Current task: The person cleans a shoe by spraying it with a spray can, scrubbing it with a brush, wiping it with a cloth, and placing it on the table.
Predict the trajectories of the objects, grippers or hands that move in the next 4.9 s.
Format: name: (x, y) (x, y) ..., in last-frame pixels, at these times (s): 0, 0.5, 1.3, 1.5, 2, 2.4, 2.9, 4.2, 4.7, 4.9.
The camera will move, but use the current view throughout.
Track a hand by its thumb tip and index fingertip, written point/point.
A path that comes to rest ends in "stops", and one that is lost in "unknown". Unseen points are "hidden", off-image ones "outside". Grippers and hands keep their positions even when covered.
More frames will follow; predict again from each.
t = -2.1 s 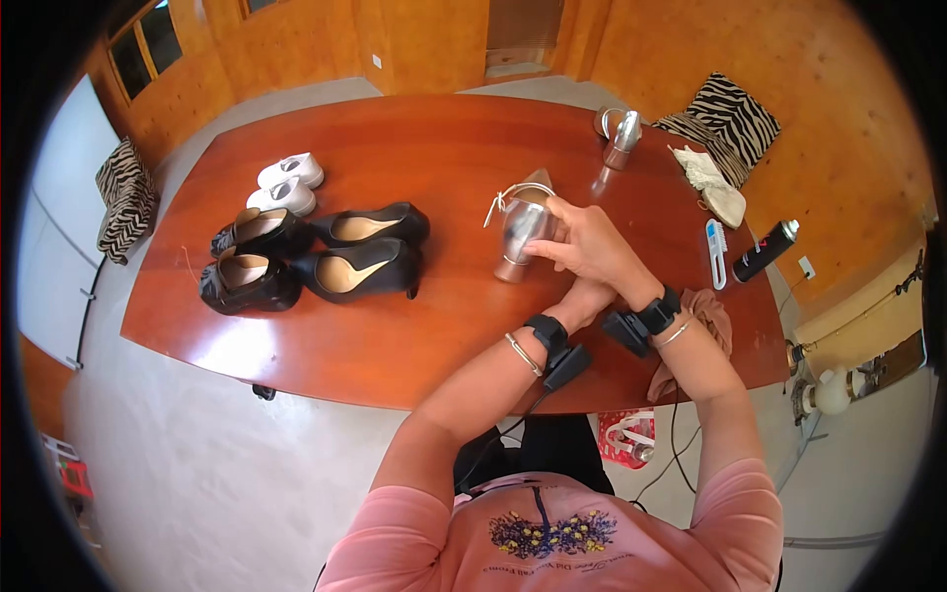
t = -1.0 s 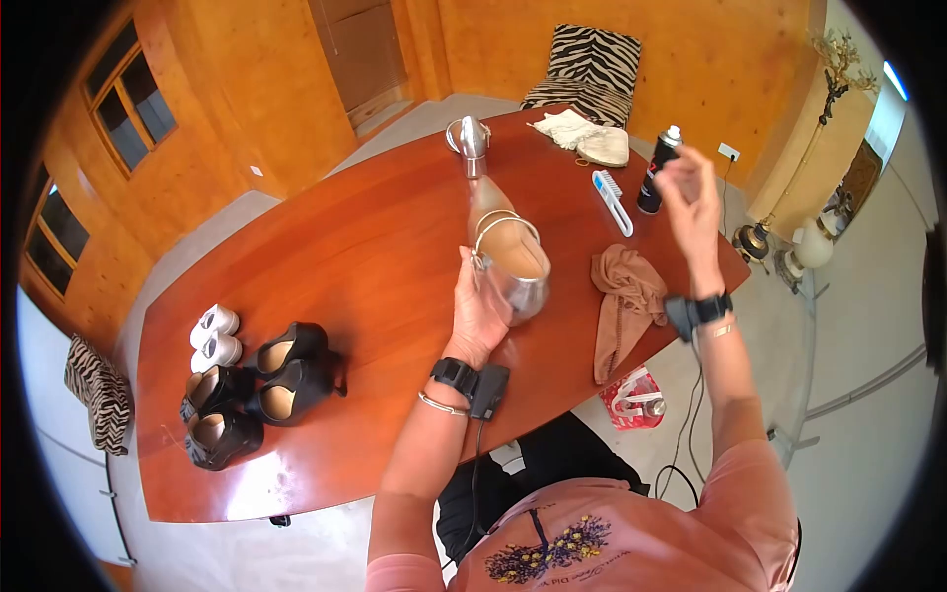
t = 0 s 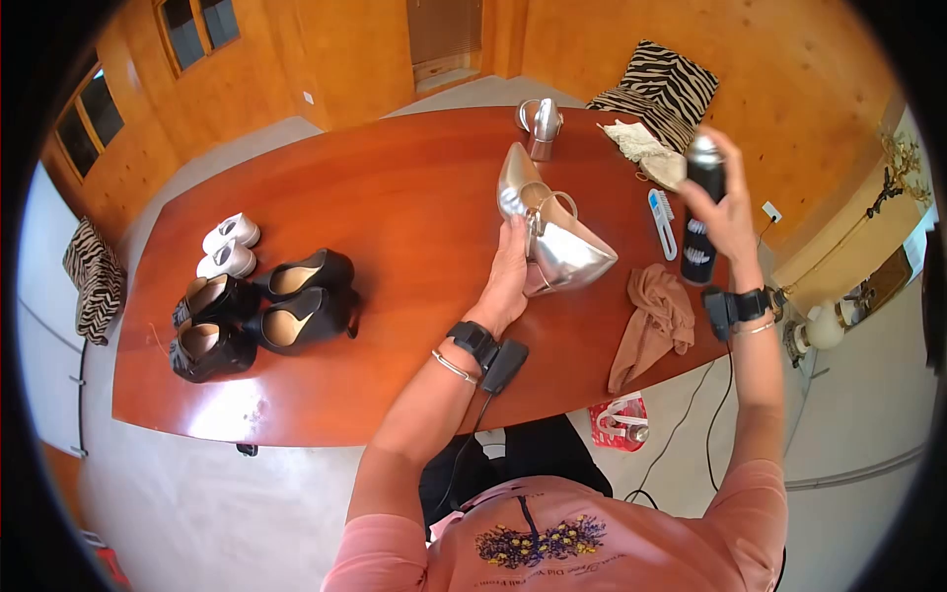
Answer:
silver high-heeled shoe: (550, 229) (551, 232) (513, 214) (528, 222) (525, 223) (526, 222) (525, 224) (527, 216) (536, 221) (543, 237)
black spray can: (703, 209) (575, 248) (586, 283) (663, 212) (725, 214) (722, 217) stops
white and blue brush: (661, 223) (661, 223) (661, 223) (661, 223) (661, 223) (661, 223) (661, 223) (669, 201) (555, 287) (545, 234)
left hand: (514, 212)/(533, 213) (521, 216)/(521, 204) (479, 214)/(499, 204) (482, 214)/(517, 210) (485, 215)/(515, 213) (480, 210)/(514, 212) (484, 213)/(514, 212) stops
right hand: (684, 182)/(703, 131) (575, 257)/(539, 212) (560, 273)/(548, 211) (655, 180)/(686, 130) (723, 186)/(749, 179) (721, 193)/(750, 187) (741, 227)/(765, 220) (685, 219)/(682, 205) (576, 303)/(569, 268) (568, 257)/(570, 224)

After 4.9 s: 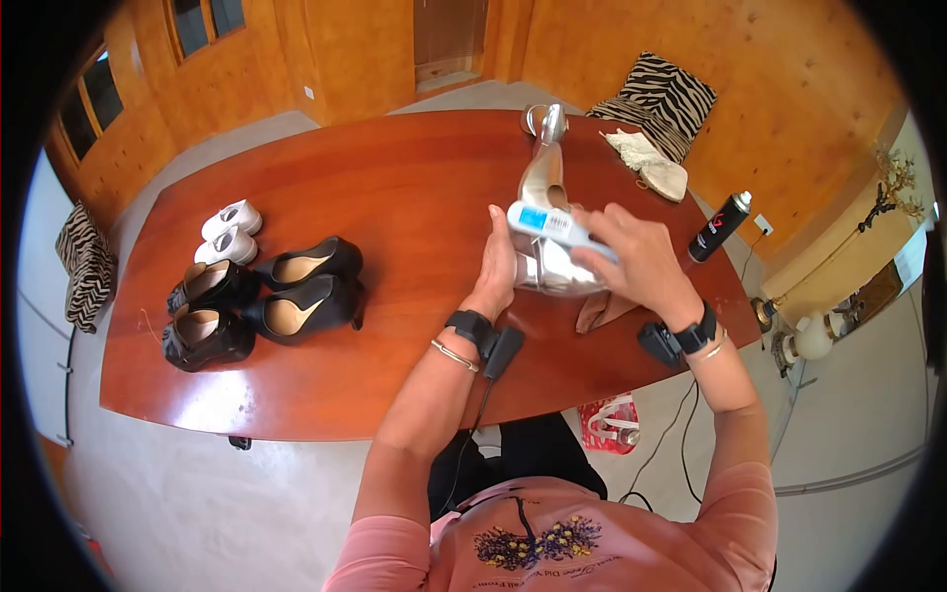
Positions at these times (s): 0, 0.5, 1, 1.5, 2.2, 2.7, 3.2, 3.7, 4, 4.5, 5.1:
silver high-heeled shoe: (550, 237) (555, 226) (489, 208) (507, 212) (570, 242) (510, 206) (505, 208) (515, 208) (525, 216) (539, 217) (558, 232)
white and blue brush: (559, 231) (594, 189) (544, 254) (573, 226) (593, 161) (560, 251) (566, 249) (609, 229) (680, 223) (677, 236) (681, 243)
brown cloth: (604, 308) (604, 308) (604, 308) (604, 308) (604, 308) (604, 308) (604, 308) (604, 308) (604, 308) (604, 308) (653, 204)
left hand: (494, 204)/(526, 205) (508, 204)/(548, 207) (462, 211)/(499, 199) (467, 205)/(509, 203) (526, 208)/(553, 209) (481, 211)/(514, 207) (482, 211)/(519, 210) (503, 221)/(531, 229) (501, 214)/(537, 228) (501, 208)/(524, 203) (512, 206)/(532, 206)
right hand: (581, 253)/(583, 222) (611, 203)/(604, 210) (551, 285)/(557, 257) (578, 256)/(595, 218) (604, 184)/(613, 170) (567, 267)/(563, 261) (569, 279)/(584, 248) (607, 258)/(621, 238) (682, 241)/(697, 234) (657, 256)/(672, 219) (660, 224)/(659, 211)

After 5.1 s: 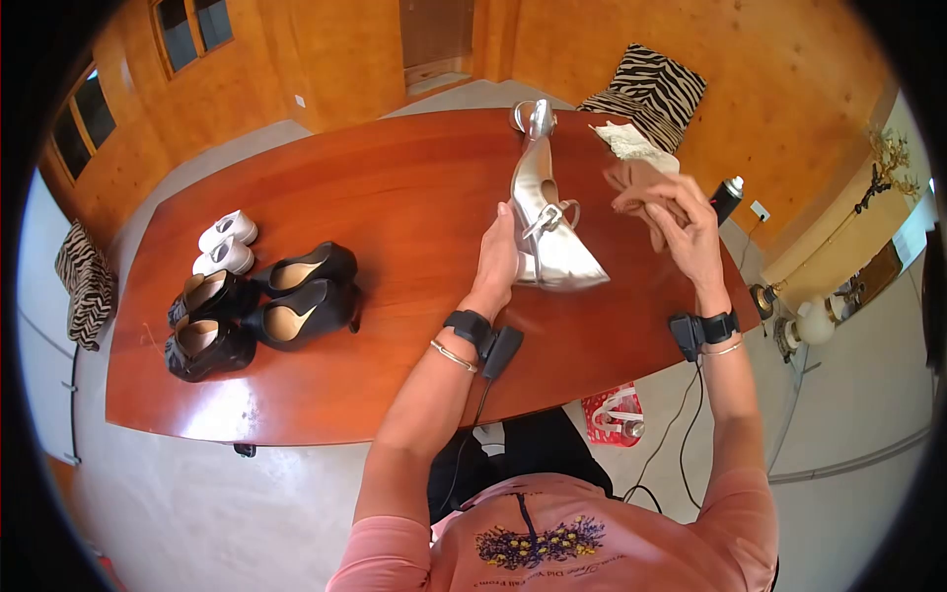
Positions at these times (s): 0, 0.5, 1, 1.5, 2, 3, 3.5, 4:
silver high-heeled shoe: (549, 226) (583, 251) (527, 203) (501, 205) (543, 194) (576, 238) (495, 204) (516, 207)
brown cloth: (641, 192) (589, 141) (580, 238) (538, 207) (540, 277) (604, 155) (551, 230) (513, 161)
left hand: (502, 203)/(523, 202) (551, 215)/(562, 202) (485, 202)/(512, 194) (471, 203)/(505, 192) (496, 198)/(515, 184) (542, 214)/(565, 217) (467, 210)/(495, 193) (466, 203)/(493, 200)
right hand: (650, 213)/(648, 200) (583, 166)/(586, 145) (583, 229)/(577, 212) (566, 243)/(549, 225) (556, 282)/(543, 270) (607, 164)/(608, 139) (536, 258)/(549, 218) (555, 170)/(535, 129)

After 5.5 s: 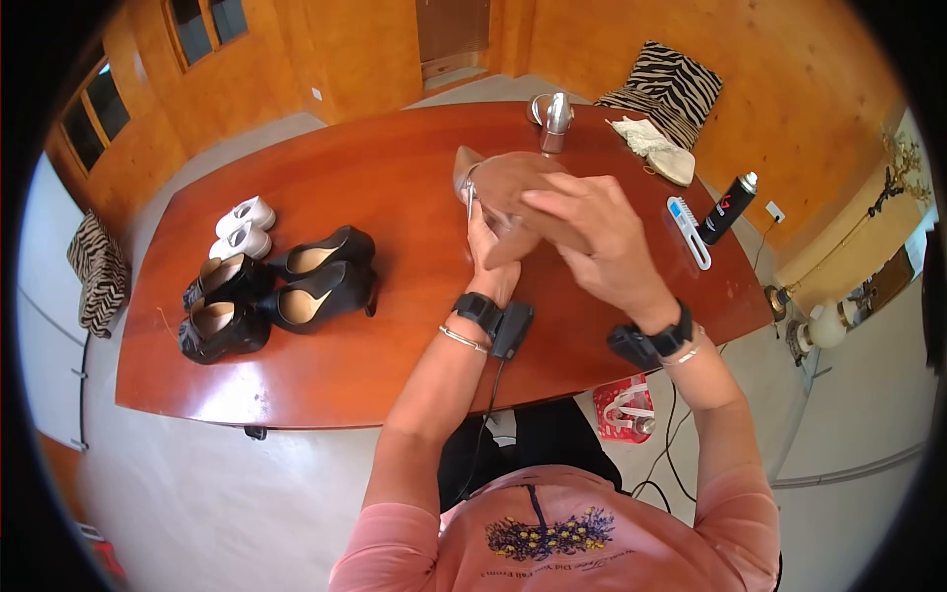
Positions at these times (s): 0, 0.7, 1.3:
silver high-heeled shoe: (481, 185) (512, 190) (585, 236)
brown cloth: (521, 200) (548, 227) (635, 218)
left hand: (470, 194)/(497, 183) (494, 200)/(526, 194) (554, 219)/(567, 210)
right hand: (555, 232)/(537, 200) (557, 241)/(561, 210) (639, 205)/(643, 187)

